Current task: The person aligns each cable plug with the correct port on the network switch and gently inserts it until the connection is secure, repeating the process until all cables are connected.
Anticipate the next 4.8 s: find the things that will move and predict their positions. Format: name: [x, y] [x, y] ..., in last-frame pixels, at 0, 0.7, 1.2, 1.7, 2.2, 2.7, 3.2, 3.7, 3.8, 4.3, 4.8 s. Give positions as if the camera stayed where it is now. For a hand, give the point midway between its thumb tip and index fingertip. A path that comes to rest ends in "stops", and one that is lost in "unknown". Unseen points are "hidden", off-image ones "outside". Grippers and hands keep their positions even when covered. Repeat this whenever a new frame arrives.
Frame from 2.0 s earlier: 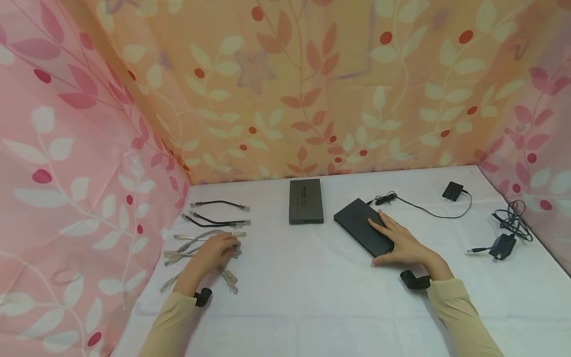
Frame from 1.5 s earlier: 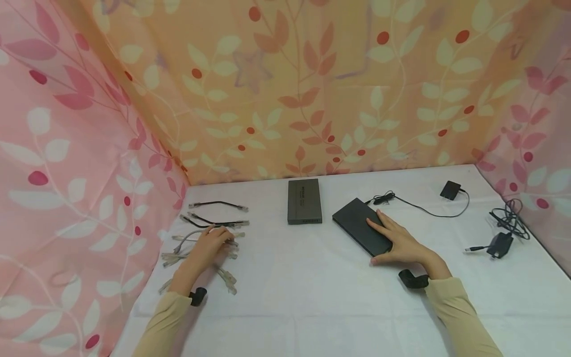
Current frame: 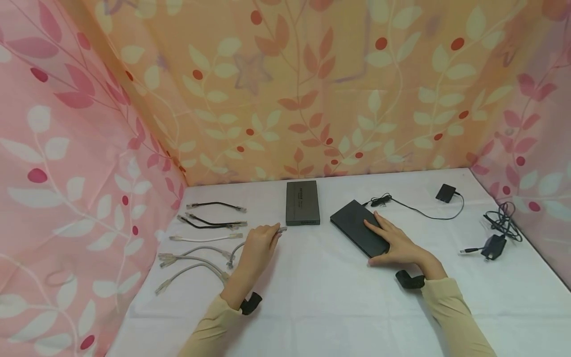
gray ethernet cable: [241, 245] [261, 263] [271, 267] [290, 269] [305, 269] [312, 270] [315, 269] [315, 269] [315, 270] [315, 271] [317, 274]
left hand: [279, 232] [304, 254] [322, 265] [347, 272] [362, 269] [368, 263] stops

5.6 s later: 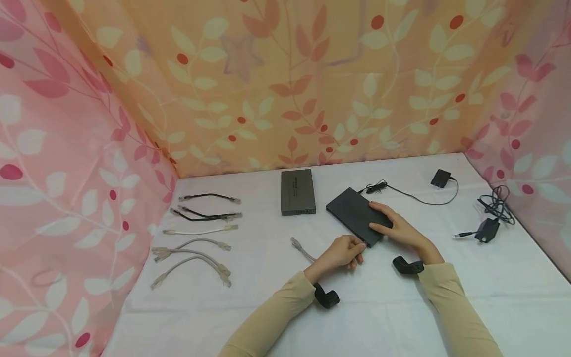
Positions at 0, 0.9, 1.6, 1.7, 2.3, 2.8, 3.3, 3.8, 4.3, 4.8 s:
gray ethernet cable: [313, 260] [319, 269] [318, 267] [318, 267] [319, 266] [316, 259] [329, 266] stops
left hand: [366, 249] [370, 249] [368, 246] [369, 245] [367, 243] [364, 246] [341, 246] [294, 240] [256, 251] [236, 273]

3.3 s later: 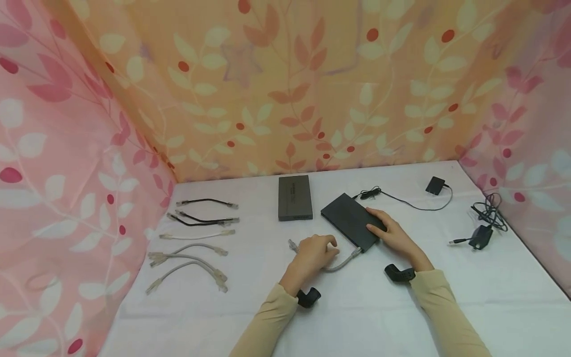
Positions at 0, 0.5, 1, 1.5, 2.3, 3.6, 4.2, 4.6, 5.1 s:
light gray ethernet cable: [190, 263] [190, 263] [190, 263] [190, 263] [188, 264] hidden [183, 272] hidden hidden
left hand: [337, 251] [291, 245] [253, 256] [233, 278] [223, 298] [225, 256] [237, 251] [250, 251] [266, 250]

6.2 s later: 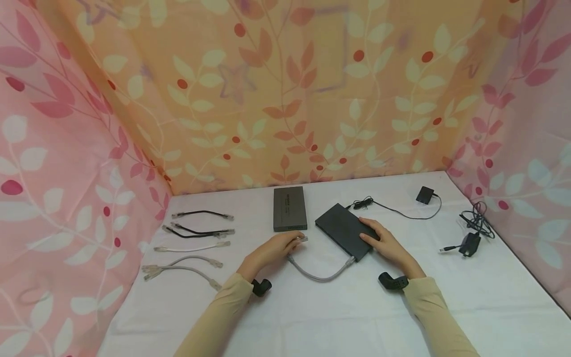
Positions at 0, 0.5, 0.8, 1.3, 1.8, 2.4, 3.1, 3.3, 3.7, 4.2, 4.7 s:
light gray ethernet cable: hidden hidden hidden [280, 257] [299, 279] [306, 274] stops
left hand: [301, 244] [318, 237] [324, 235] [330, 241] [334, 250] [343, 256] [344, 254] stops

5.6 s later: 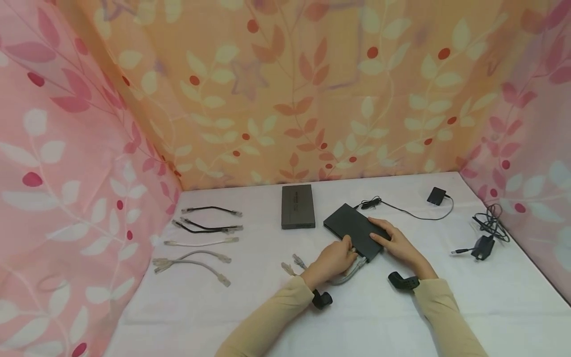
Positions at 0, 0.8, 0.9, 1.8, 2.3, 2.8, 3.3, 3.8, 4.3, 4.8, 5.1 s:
light gray ethernet cable: [194, 262] [194, 262] [194, 262] [194, 262] [194, 262] [192, 262] [192, 262] [186, 265] [197, 268] [211, 273] [227, 268]
light gray ethernet cable: [194, 252] [194, 252] [194, 252] [194, 252] [194, 252] [194, 252] [194, 252] [192, 257] [190, 272] [194, 268] [194, 268]
left hand: [355, 254] [351, 257] [347, 257] [285, 250] [249, 261] [226, 283] [216, 289] [224, 275] [242, 263] [259, 258] [271, 257]

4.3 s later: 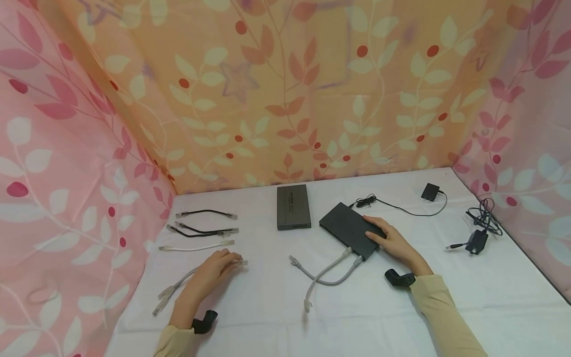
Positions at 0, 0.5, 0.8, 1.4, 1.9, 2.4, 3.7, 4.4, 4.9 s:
light gray ethernet cable: [193, 273] [207, 277] [223, 272] hidden hidden [289, 279] [307, 280] stops
left hand: [238, 266] [255, 261] [268, 259] [291, 252] [309, 250] [323, 251] [339, 247] stops

